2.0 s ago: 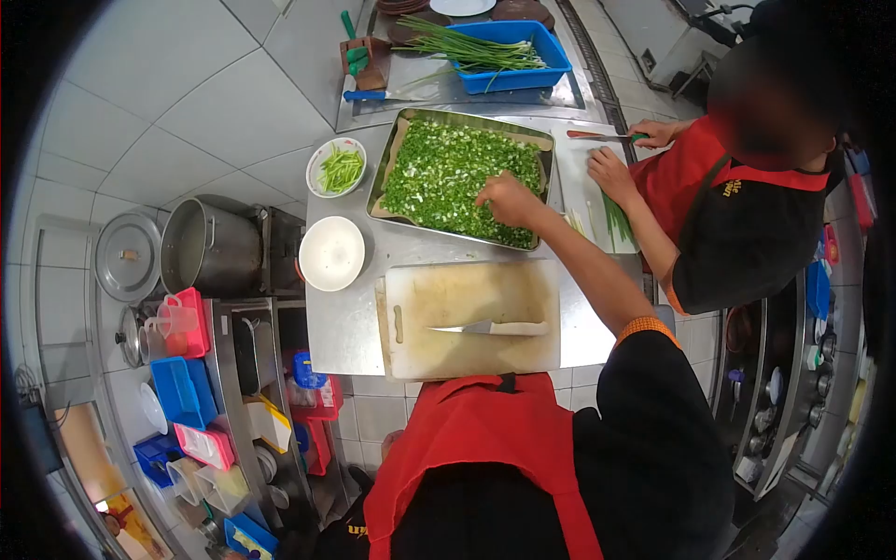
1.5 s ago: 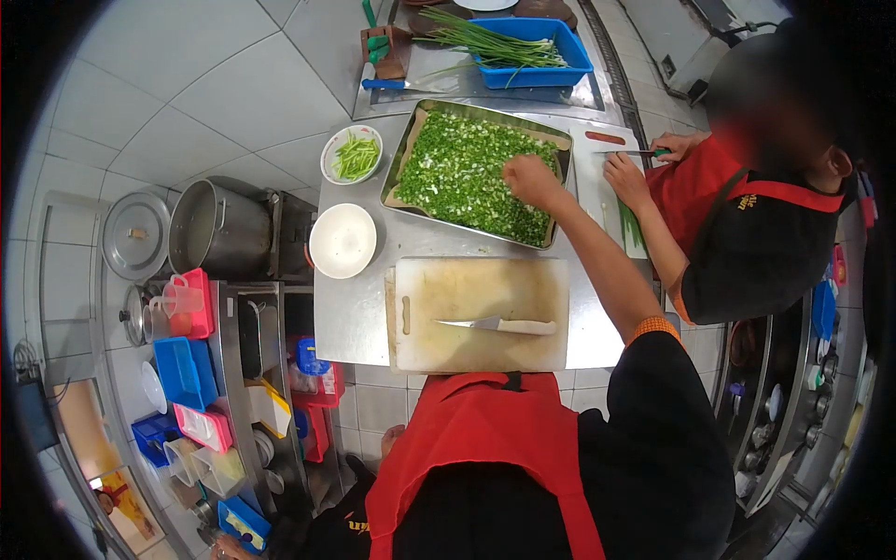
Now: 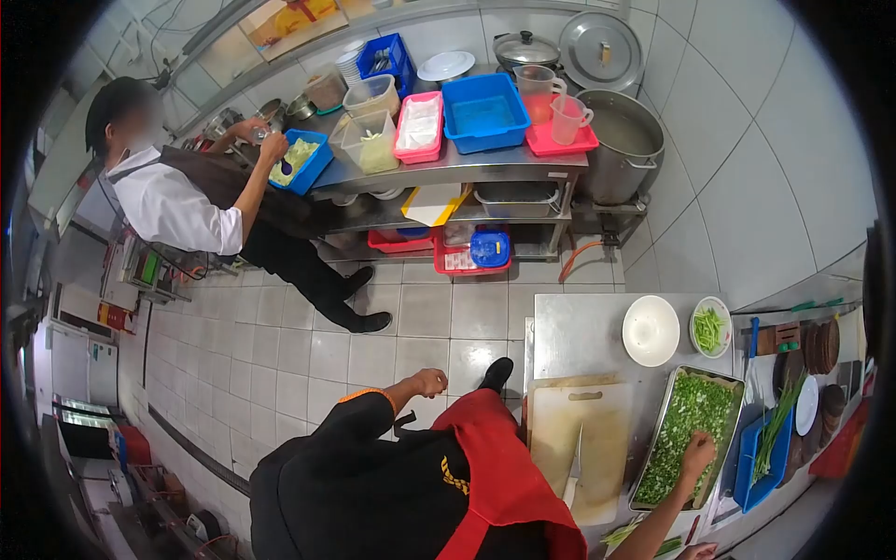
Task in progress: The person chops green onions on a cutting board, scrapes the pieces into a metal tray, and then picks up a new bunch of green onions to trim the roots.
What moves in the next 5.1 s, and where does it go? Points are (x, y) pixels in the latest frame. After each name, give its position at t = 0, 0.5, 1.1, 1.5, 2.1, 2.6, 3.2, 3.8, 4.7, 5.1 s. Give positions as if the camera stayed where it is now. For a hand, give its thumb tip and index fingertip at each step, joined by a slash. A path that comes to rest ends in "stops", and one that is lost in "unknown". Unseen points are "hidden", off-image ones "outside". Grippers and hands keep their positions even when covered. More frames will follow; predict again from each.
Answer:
left hand: (442, 387)/(444, 388) (450, 389)/(453, 389) (410, 433)/(407, 439) (413, 440)/(409, 447) (429, 418)/(431, 425) (470, 400)/(456, 405) (433, 397)/(430, 402) (433, 397)/(428, 405) (434, 396)/(439, 398) (434, 392)/(440, 393)
right hand: (702, 427)/(697, 442) (688, 442)/(687, 452) (688, 447)/(688, 449) (685, 443)/(685, 445) (686, 443)/(686, 446) (685, 437)/(690, 433) (705, 437)/(704, 438) (698, 443)/(702, 443) stops

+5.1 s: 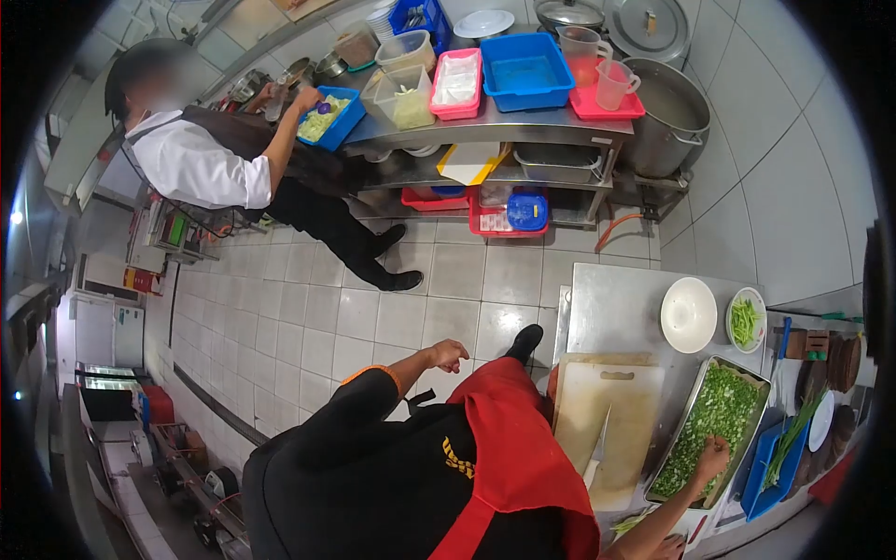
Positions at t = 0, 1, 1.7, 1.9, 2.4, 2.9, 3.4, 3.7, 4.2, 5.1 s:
left hand: (463, 357)/(468, 359) (467, 354)/(471, 357) (441, 233)/(411, 204) (343, 176)/(310, 175) (470, 213)/(456, 190) (582, 316)/(599, 309) (613, 345)/(617, 345) (643, 380)/(647, 382) (679, 421)/(687, 420) (660, 424)/(664, 418)
right hand: (712, 437)/(716, 440) (717, 438)/(721, 435) (717, 450)/(722, 443) (719, 442)/(728, 434) (714, 464)/(726, 456) (698, 471)/(708, 463) (700, 470)/(717, 471) (674, 485)/(671, 491) (659, 503)/(657, 502) (653, 433)/(650, 435)

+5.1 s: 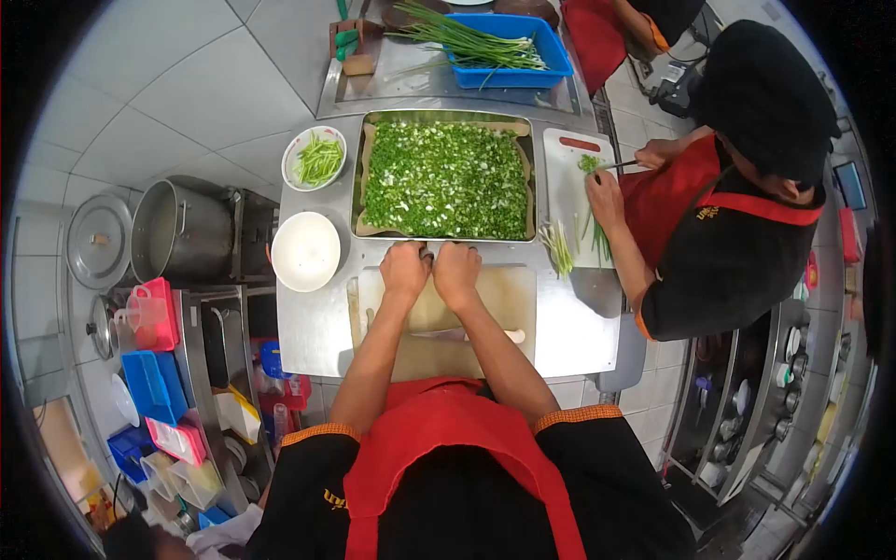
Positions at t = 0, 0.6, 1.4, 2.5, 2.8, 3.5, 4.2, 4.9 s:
left hand: (428, 257)/(422, 250) (437, 255)/(437, 256) (498, 252)/(498, 250) (491, 256)/(495, 243) (490, 252)/(495, 244) (491, 253)/(494, 248) (492, 251)/(496, 246) (526, 255)/(519, 245)
right hand: (441, 261)/(445, 262) (515, 255)/(510, 251) (505, 248)/(503, 241) (502, 252)/(499, 242) (510, 253)/(506, 248) (504, 251)/(508, 247) (576, 286)/(577, 281) (578, 319)/(577, 309)

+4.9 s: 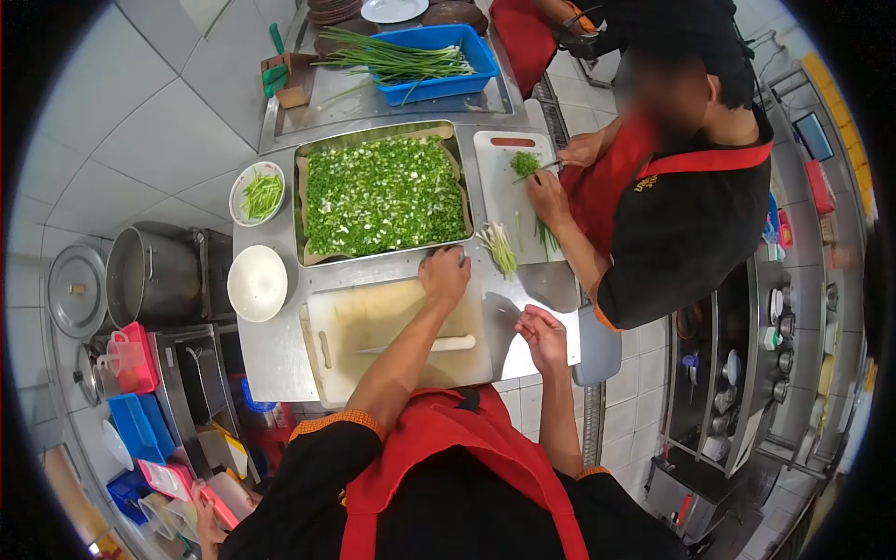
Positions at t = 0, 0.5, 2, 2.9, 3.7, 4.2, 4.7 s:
left hand: (468, 260)/(461, 251) (508, 269)/(511, 265) (572, 365)/(598, 354) (419, 300)/(425, 290) (406, 303)/(409, 292) (402, 305)/(405, 289) (341, 302)/(336, 288)
right hand: (528, 316)/(526, 307) (535, 299)/(534, 293) (570, 329)/(555, 329) (780, 286)/(776, 273) (794, 103)/(776, 109) (839, 244)/(839, 241) (599, 355)/(585, 362)

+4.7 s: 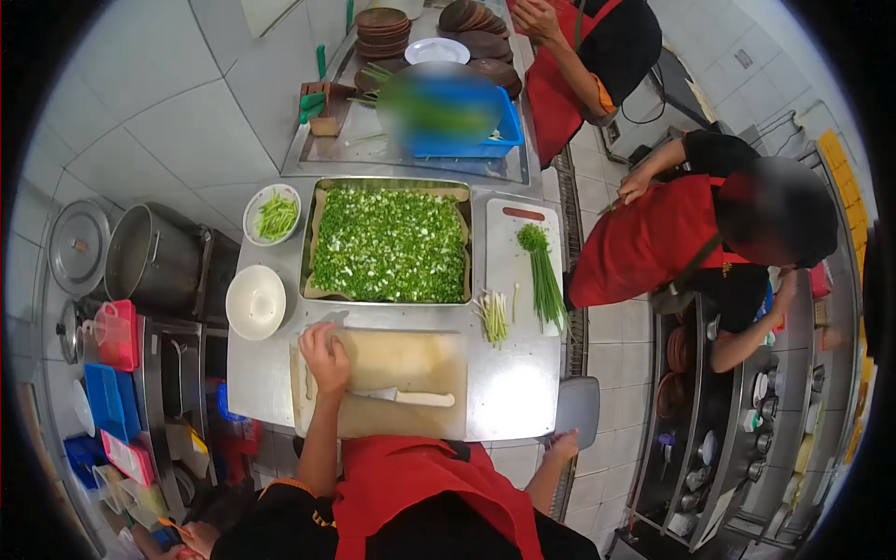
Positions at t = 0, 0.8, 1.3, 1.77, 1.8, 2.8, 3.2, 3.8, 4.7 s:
bunch of whole green onions: hidden (435, 112) (431, 120) (450, 54) (451, 53) (392, 342) (370, 339) (369, 347) (351, 353)
thin wilted onion strand: hidden hidden hidden hidden hidden hidden hidden (421, 368) (416, 350)
left hand: (334, 340)/(331, 326) (343, 328)/(331, 320) (346, 329)/(335, 321) (346, 329)/(338, 323) (346, 329)/(338, 323) (383, 330)/(413, 314) (374, 330)/(385, 312) (368, 335)/(368, 321) (358, 358)/(353, 330)
right hand: (574, 428)/(559, 433) (473, 119)/(464, 105) (458, 127)/(455, 120) (469, 83)/(475, 80) (470, 82)/(476, 78) (404, 358)/(388, 370) (434, 357)/(407, 368) (433, 392)/(429, 377) (452, 364)/(450, 365)

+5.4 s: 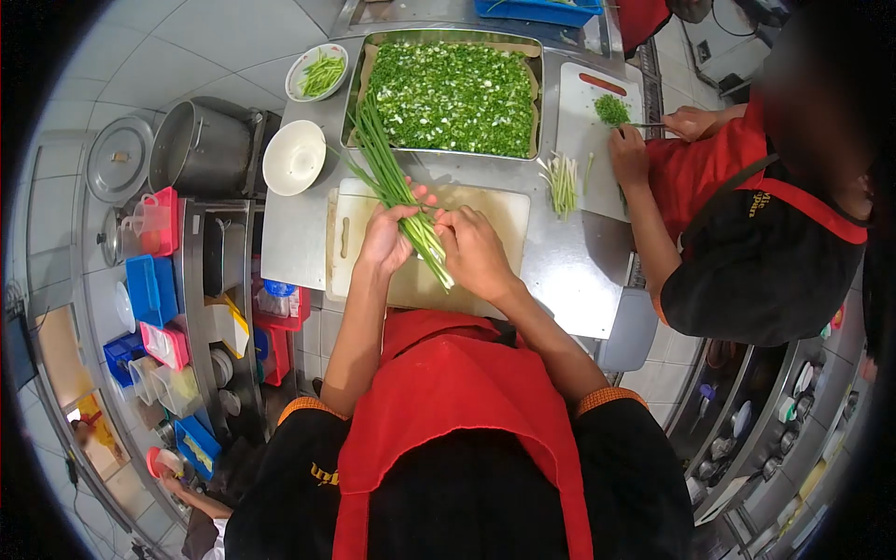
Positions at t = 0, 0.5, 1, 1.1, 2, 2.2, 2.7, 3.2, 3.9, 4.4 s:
bunch of whole green onions: (399, 199) (397, 194) (410, 194) (414, 192) (398, 161) (409, 162) (407, 189) (428, 206) (386, 201) (422, 206)
thin wilted onion strand: (434, 210) (416, 213) (457, 232) (439, 232) hidden hidden hidden hidden (518, 244) (549, 240)
left hand: (413, 208)/(411, 179) (415, 206)/(412, 189) (432, 222)/(417, 193) (435, 222)/(418, 193) (423, 221)/(389, 185) (430, 221)/(399, 183) (423, 213)/(402, 188) (439, 214)/(448, 209) (384, 193)/(392, 168) (425, 217)/(437, 184)
right hand: (440, 231)/(442, 227) (456, 223)/(453, 220) (483, 218)/(477, 204) (440, 205)/(439, 198) (414, 208)/(420, 215) (429, 200)/(429, 209) (498, 212)/(506, 222) (517, 231)/(514, 212) (507, 219)/(500, 217) (436, 193)/(442, 200)

